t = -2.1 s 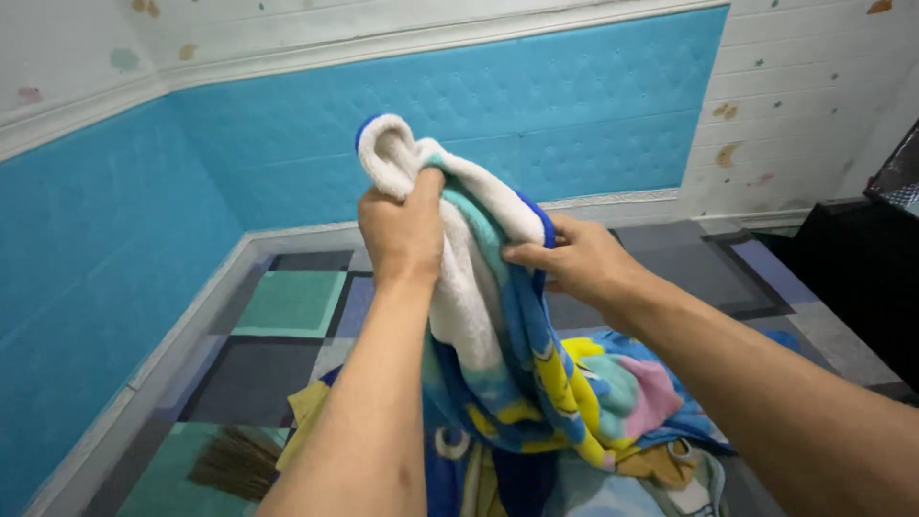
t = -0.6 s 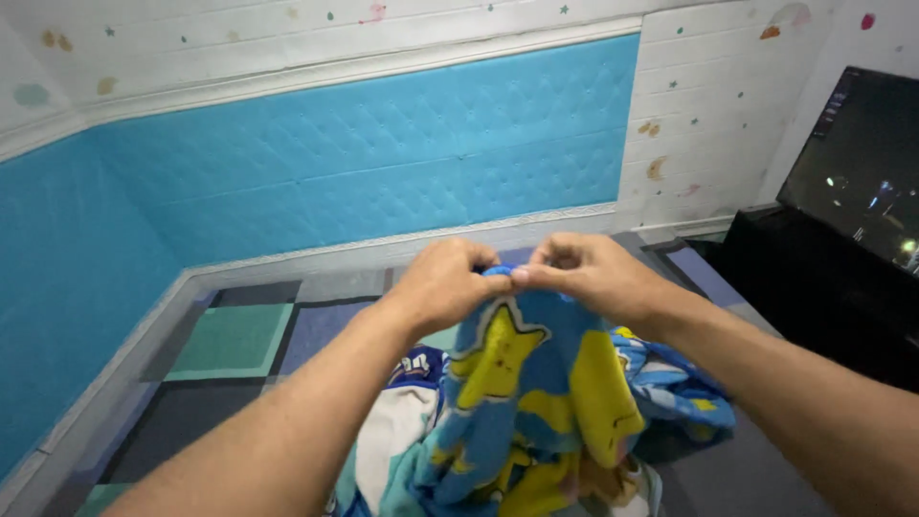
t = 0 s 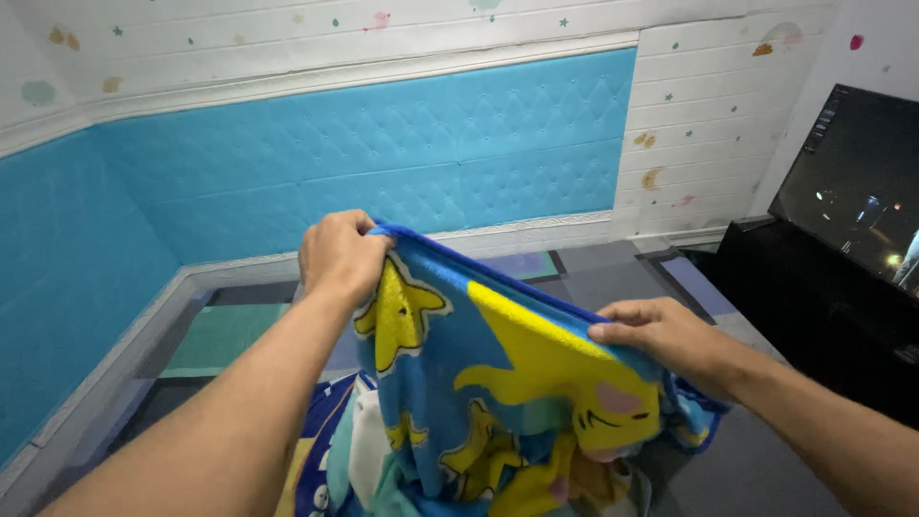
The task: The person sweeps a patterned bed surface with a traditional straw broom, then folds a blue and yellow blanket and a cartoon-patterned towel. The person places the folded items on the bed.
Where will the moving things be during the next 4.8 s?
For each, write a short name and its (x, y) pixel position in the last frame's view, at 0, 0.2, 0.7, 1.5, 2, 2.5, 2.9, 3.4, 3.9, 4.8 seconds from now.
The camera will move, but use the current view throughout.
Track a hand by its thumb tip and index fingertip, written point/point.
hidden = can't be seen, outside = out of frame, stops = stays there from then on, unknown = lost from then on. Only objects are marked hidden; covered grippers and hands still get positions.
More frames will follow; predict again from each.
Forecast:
blue cartoon blanket with stars and clouds: (510, 381) (520, 391) (523, 384) (523, 395) (509, 380) (475, 380) (487, 401) (543, 416) (533, 399) (499, 394)
left hand: (390, 237)/(379, 235) (427, 267)/(423, 237) (498, 250)/(479, 256) (527, 280)/(513, 263) (445, 231)/(421, 238) (338, 234)/(316, 246) (401, 243)/(392, 238) (562, 269)/(536, 266) (486, 238)/(477, 248) (348, 195)/(336, 202)
right hand: (584, 330)/(587, 345) (544, 305)/(539, 306) (555, 293)/(563, 303) (526, 259)/(520, 260) (569, 290)/(582, 298) (601, 302)/(610, 299) (571, 288)/(572, 273) (544, 232)/(530, 240) (575, 262)/(567, 271) (632, 228)/(607, 231)

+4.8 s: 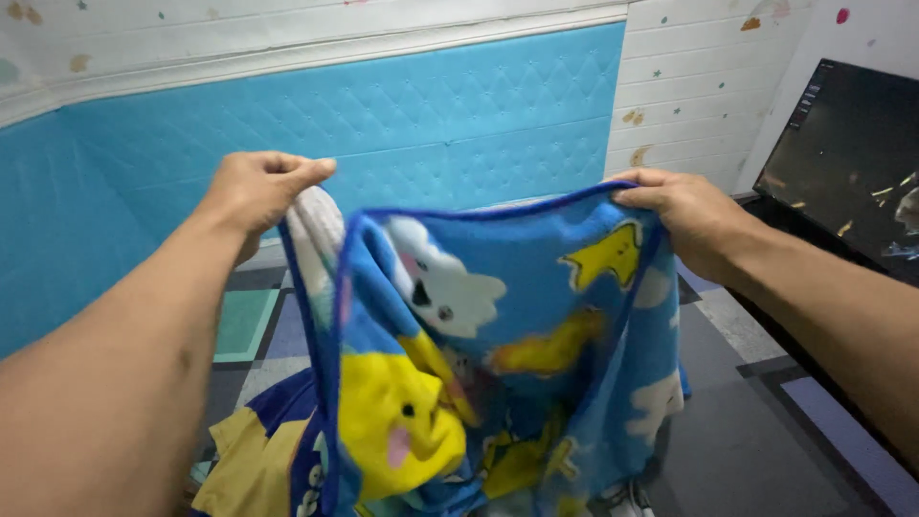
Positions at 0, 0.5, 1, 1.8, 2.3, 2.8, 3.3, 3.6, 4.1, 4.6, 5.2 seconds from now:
blue cartoon blanket with stars and clouds: (488, 366) (537, 357) (530, 350) (513, 333) (542, 350) (550, 344) (546, 343) (529, 365) (538, 359) (528, 363) (540, 339)
left hand: (332, 171)/(320, 179) (544, 201)/(520, 208) (471, 166)/(458, 187) (323, 162)/(322, 181) (553, 180)/(540, 188) (493, 172)/(489, 181) (442, 170)/(450, 167) (471, 191)/(489, 173) (527, 199)/(517, 168) (498, 175)/(512, 164) (496, 210)/(502, 209)
right hand: (618, 199)/(593, 203) (555, 187)/(543, 197) (643, 216)/(628, 212) (744, 200)/(731, 195) (553, 149)/(540, 160) (638, 200)/(630, 203) (676, 155)/(655, 164) (553, 180)/(544, 197) (539, 181)/(532, 188) (559, 234)/(554, 235) (566, 131)/(553, 130)

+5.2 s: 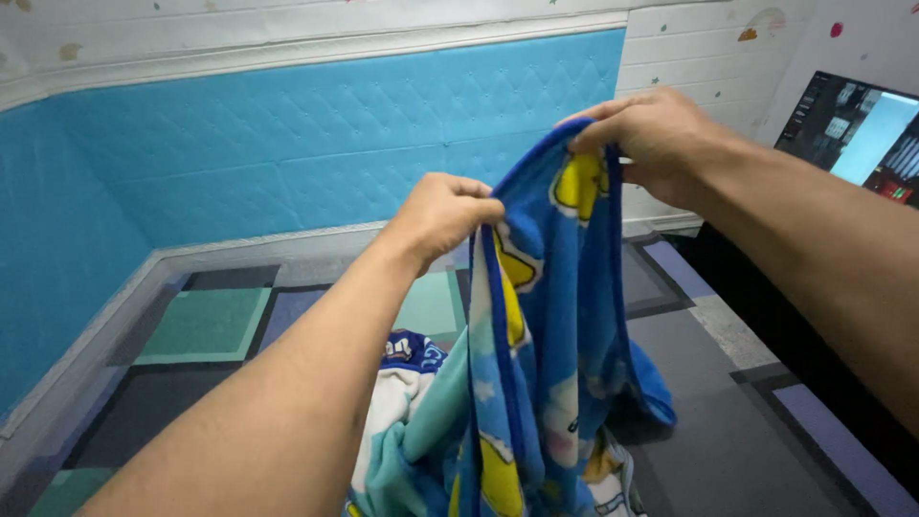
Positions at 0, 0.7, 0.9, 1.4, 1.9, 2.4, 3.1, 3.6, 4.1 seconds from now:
blue cartoon blanket with stars and clouds: (538, 345) (550, 333) (551, 325) (561, 317) (574, 333) (561, 360) (576, 316) (583, 301) (553, 331)
left hand: (499, 214)/(504, 214) (531, 256)/(521, 263) (525, 250)/(522, 274) (521, 241)/(515, 252) (534, 253)/(526, 253) (545, 207)/(553, 193) (550, 256)/(528, 226) (514, 357)/(496, 342) (433, 261)/(419, 262)
right hand: (571, 139)/(558, 137) (582, 108)/(582, 120) (599, 92)/(599, 104) (648, 71)/(654, 86) (685, 76)/(698, 79) (545, 220)/(546, 177) (554, 121)/(566, 118) (649, 56)/(665, 60) (677, 165)/(698, 169)

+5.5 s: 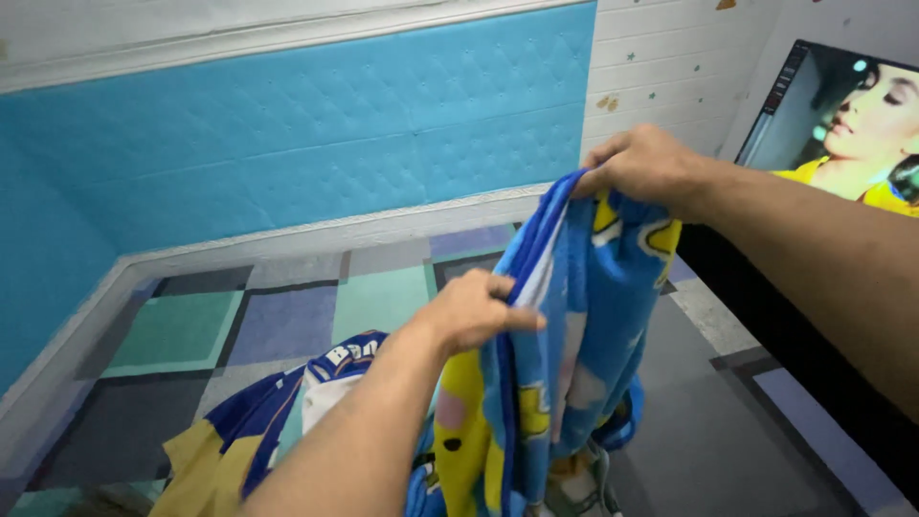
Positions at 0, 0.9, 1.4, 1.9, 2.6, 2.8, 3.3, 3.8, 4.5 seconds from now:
blue cartoon blanket with stars and clouds: (553, 352) (543, 310) (590, 281) (624, 303) (573, 339) (579, 325) (583, 295) (599, 282) (625, 292)
left hand: (538, 321)/(523, 304) (457, 242)/(438, 215) (512, 258)/(563, 224) (626, 265)/(604, 246) (574, 205)/(581, 182) (551, 199)/(547, 177) (468, 218)/(482, 183) (582, 196)/(564, 185) (577, 229)/(560, 228)
right hand: (572, 192)/(576, 199) (623, 121)/(644, 129) (641, 72)/(673, 85) (684, 83)/(723, 92) (580, 229)/(586, 177) (602, 173)/(610, 173) (668, 93)/(690, 101) (653, 63)/(660, 79) (714, 70)/(739, 82)

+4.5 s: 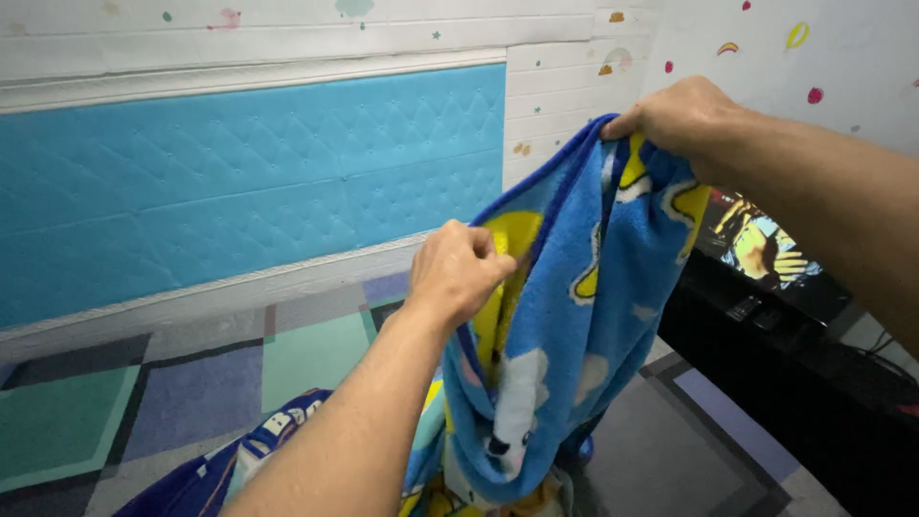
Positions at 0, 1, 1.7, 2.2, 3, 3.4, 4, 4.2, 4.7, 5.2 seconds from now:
blue cartoon blanket with stars and clouds: (560, 323) (544, 326) (527, 357) (529, 351) (533, 323) (521, 339) (430, 355) (452, 406) (426, 382) (416, 406)
left hand: (511, 268)/(495, 268) (456, 212)/(434, 223) (542, 209)/(531, 197) (518, 231)/(509, 231) (420, 178)/(432, 176) (487, 230)/(473, 230) (153, 236)/(124, 222) (381, 208)/(360, 189) (404, 195)/(408, 183) (401, 241)/(401, 238)
right hand: (607, 130)/(626, 139) (660, 158)/(679, 177) (545, 218)/(550, 208) (549, 205)/(559, 195) (584, 160)/(591, 155) (529, 176)/(535, 162) (523, 130)/(532, 151) (458, 137)/(464, 168) (453, 244)/(453, 235) (425, 271)/(409, 272)

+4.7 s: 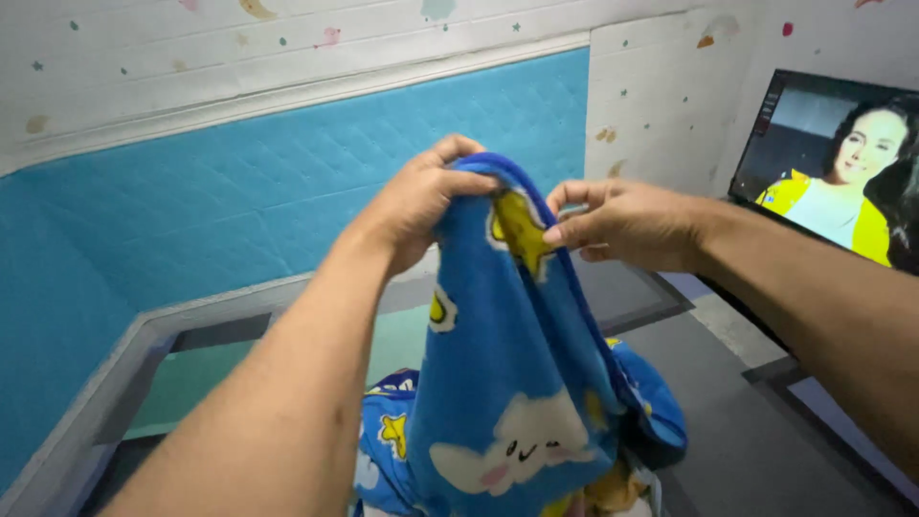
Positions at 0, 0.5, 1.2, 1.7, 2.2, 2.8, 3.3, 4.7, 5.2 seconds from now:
blue cartoon blanket with stars and clouds: (517, 366) (508, 389) (440, 391) (454, 428) (456, 414) (460, 384) (489, 354) (481, 402) (490, 387)
left hand: (498, 184)/(502, 172) (495, 229)/(495, 226) (330, 194)/(325, 197) (422, 282)/(409, 240) (437, 269)/(423, 259) (314, 174)/(297, 178) (313, 199)/(295, 200) (337, 236)/(325, 239) (429, 163)/(414, 172)
right hand: (546, 232)/(546, 223) (517, 259)/(501, 260) (521, 352)/(531, 339) (447, 303)/(465, 319) (488, 305)/(485, 316) (588, 336)/(604, 338) (636, 218)/(662, 249) (634, 283)/(637, 310) (576, 339)/(554, 328)

